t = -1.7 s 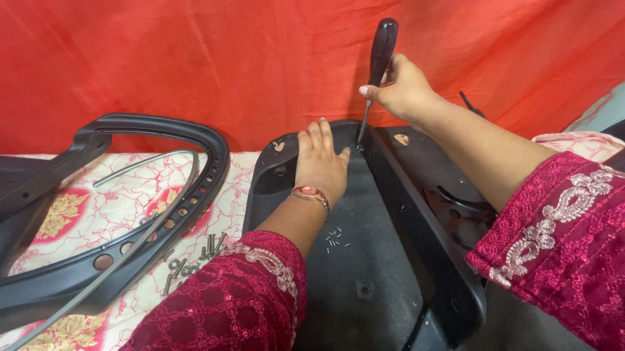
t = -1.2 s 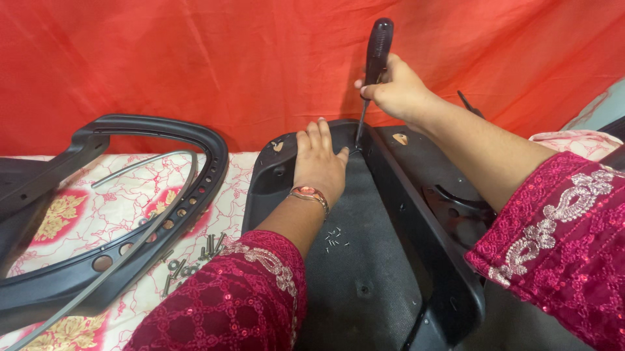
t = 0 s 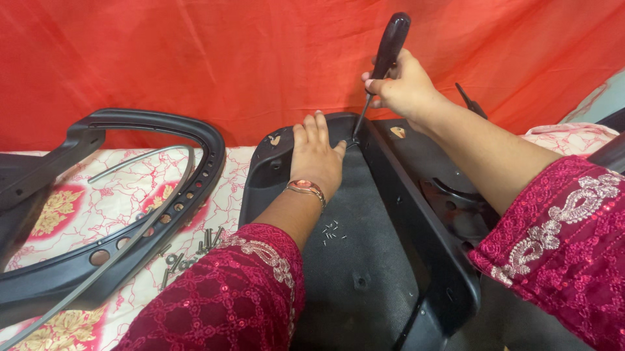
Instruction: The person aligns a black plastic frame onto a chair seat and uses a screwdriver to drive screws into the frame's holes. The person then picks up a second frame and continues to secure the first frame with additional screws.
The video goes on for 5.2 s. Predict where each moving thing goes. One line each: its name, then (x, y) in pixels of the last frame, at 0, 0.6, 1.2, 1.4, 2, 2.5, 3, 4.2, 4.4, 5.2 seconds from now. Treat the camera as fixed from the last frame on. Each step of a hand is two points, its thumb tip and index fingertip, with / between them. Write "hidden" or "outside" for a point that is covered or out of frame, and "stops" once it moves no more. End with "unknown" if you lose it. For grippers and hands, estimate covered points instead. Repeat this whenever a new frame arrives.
black-handled screwdriver: (380, 70) (400, 74) (392, 133) (392, 136) (390, 140) (389, 140) (391, 139) (418, 139) (430, 139) (460, 132)
black plastic armrest frame with holes: (392, 180) (388, 181) (371, 172) (368, 174) (371, 179) (371, 179) (371, 179) (323, 159) (331, 145) (354, 138)
small silver screw: (353, 141) (349, 151) (322, 190) (324, 191) (325, 199) (326, 204) hidden hidden hidden hidden
left hand: (332, 157)/(342, 141) (330, 151)/(331, 133) (328, 203)/(318, 183) (326, 201)/(320, 195) (331, 211)/(320, 205) (330, 212)/(320, 212) (327, 232)/(321, 216) (267, 203)/(244, 222) (272, 170)/(250, 185) (290, 176)/(272, 169)
right hand: (370, 85)/(378, 59) (382, 79)/(395, 69) (383, 132)/(385, 129) (384, 134)/(386, 132) (382, 139)/(386, 140) (379, 141)/(382, 140) (382, 138)/(385, 138) (403, 135)/(408, 138) (418, 134)/(428, 138) (443, 128)/(452, 128)

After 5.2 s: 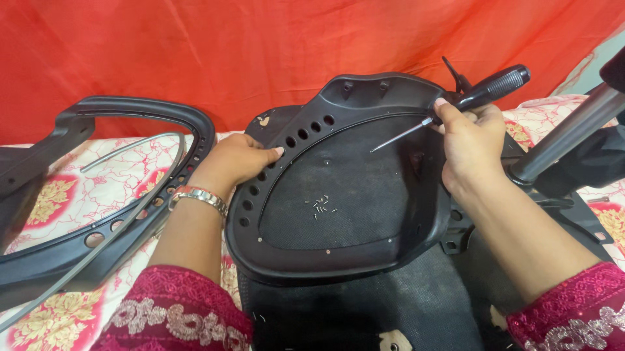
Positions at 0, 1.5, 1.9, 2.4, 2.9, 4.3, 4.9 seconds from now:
black-handled screwdriver: (459, 105) (361, 138) (352, 145) (312, 145) (312, 147) (274, 138) (264, 139)
black plastic armrest frame with holes: (347, 114) (334, 115) (321, 124) (298, 132) (303, 127) (258, 147) (252, 152)
small silver screw: (260, 239) (260, 239) (260, 239) (260, 239) (260, 239) (246, 223) (241, 223)
left hand: (281, 156)/(263, 149) (212, 164)/(254, 179) (235, 202)/(246, 195) (239, 201)/(246, 203) (242, 204)/(247, 204) (236, 199)/(247, 201) (236, 198)/(249, 201)
right hand: (441, 102)/(450, 101) (342, 139)/(358, 136) (341, 138)/(351, 136) (291, 148)/(309, 127) (286, 156)/(307, 132) (252, 173)/(259, 151) (242, 174)/(252, 144)

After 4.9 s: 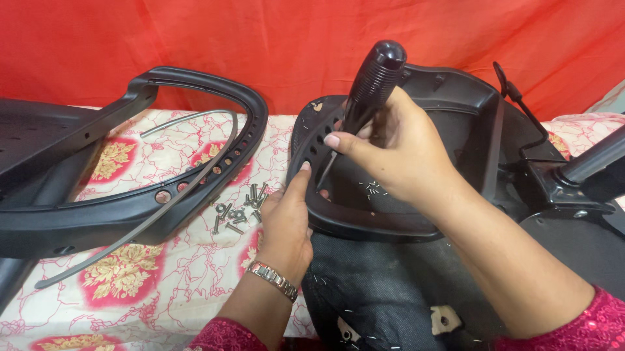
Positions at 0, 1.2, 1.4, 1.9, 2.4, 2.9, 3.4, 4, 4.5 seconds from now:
black-handled screwdriver: (361, 107) (367, 111) (370, 109) (373, 108) (378, 114) (387, 114) (393, 117) (394, 119) (399, 120)
black plastic armrest frame with holes: (332, 122) (341, 114) (337, 117) (340, 112) (343, 113) (359, 103) (364, 102) (367, 101) (373, 99)
right hand: (334, 139)/(347, 111) (340, 138)/(357, 107) (338, 133)/(347, 109) (341, 131)/(352, 111) (342, 144)/(345, 125) (356, 136)/(367, 111) (361, 135)/(370, 108) (369, 136)/(383, 103) (377, 130)/(391, 96)

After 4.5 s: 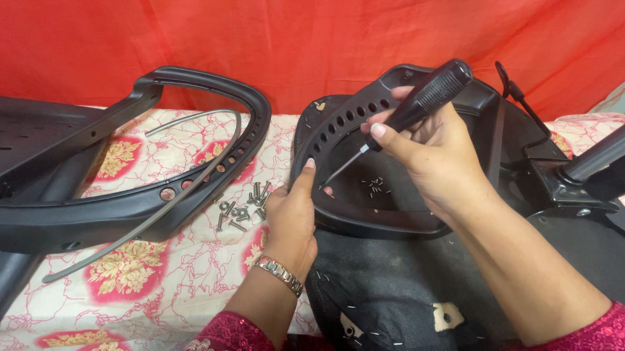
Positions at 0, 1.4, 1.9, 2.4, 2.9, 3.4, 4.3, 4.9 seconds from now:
black-handled screwdriver: (402, 117) (495, 119) (510, 130) (510, 129) (506, 129) (496, 134) (487, 121) (469, 117)
black plastic armrest frame with holes: (376, 98) (402, 101) (402, 101) (402, 101) (405, 101) (404, 96) (398, 91) (395, 91)
left hand: (310, 163)/(320, 168) (376, 188)/(373, 178) (368, 193)/(359, 172) (366, 174)/(369, 162) (326, 162)/(285, 157) (312, 147)/(315, 165) (329, 170)/(310, 147) (354, 181)/(325, 168)
right hand: (381, 127)/(395, 94) (476, 118)/(500, 101) (489, 125)/(510, 112) (487, 126)/(513, 112) (498, 116)/(498, 119) (495, 115)/(496, 123) (482, 103)/(486, 113) (462, 103)/(473, 109)

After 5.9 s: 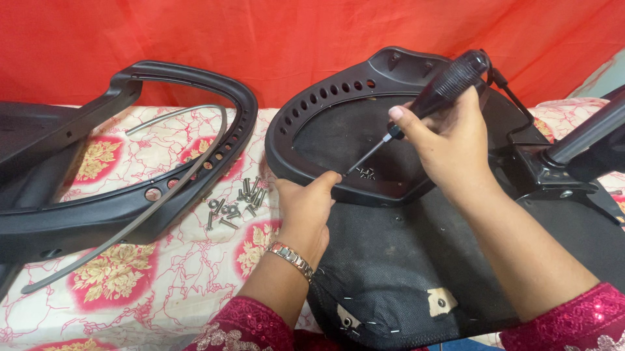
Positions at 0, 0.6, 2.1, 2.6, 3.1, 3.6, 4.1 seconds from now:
black-handled screwdriver: (426, 103) (406, 94) (405, 91) (406, 91) (409, 93) (409, 94) (405, 89)
right hand: (398, 111)/(428, 89) (383, 116)/(393, 90) (382, 109)/(396, 79) (382, 107)/(394, 80) (383, 110)/(390, 88) (375, 112)/(393, 92) (380, 107)/(391, 82)

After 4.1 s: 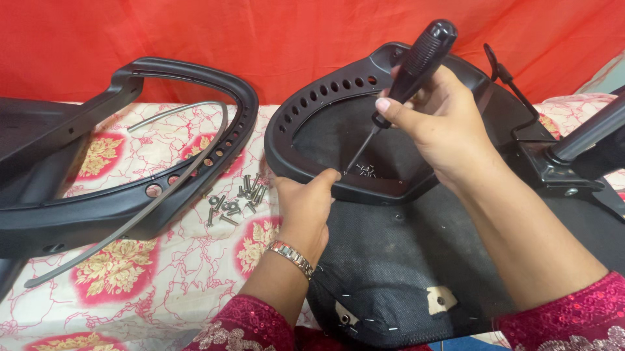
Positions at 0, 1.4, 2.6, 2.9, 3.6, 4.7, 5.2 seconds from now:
black-handled screwdriver: (407, 85) (453, 94) (460, 104) (466, 102) (465, 103) (465, 117) (504, 114)
black plastic armrest frame with holes: (376, 80) (380, 83) (387, 84) stops
small silver screw: (345, 173) (365, 161) (366, 159) hidden hidden hidden hidden
left hand: (337, 174)/(302, 171) (313, 155)/(324, 161) (371, 165)/(369, 148) (359, 165)/(358, 160) (363, 169)/(354, 166) (396, 218)/(358, 199) (421, 233)/(389, 197)
right hand: (381, 103)/(392, 77) (440, 84)/(450, 81) (454, 88)/(455, 93) (457, 89)/(461, 92) (458, 89)/(459, 93) (479, 89)/(461, 101) (515, 84)/(504, 94)

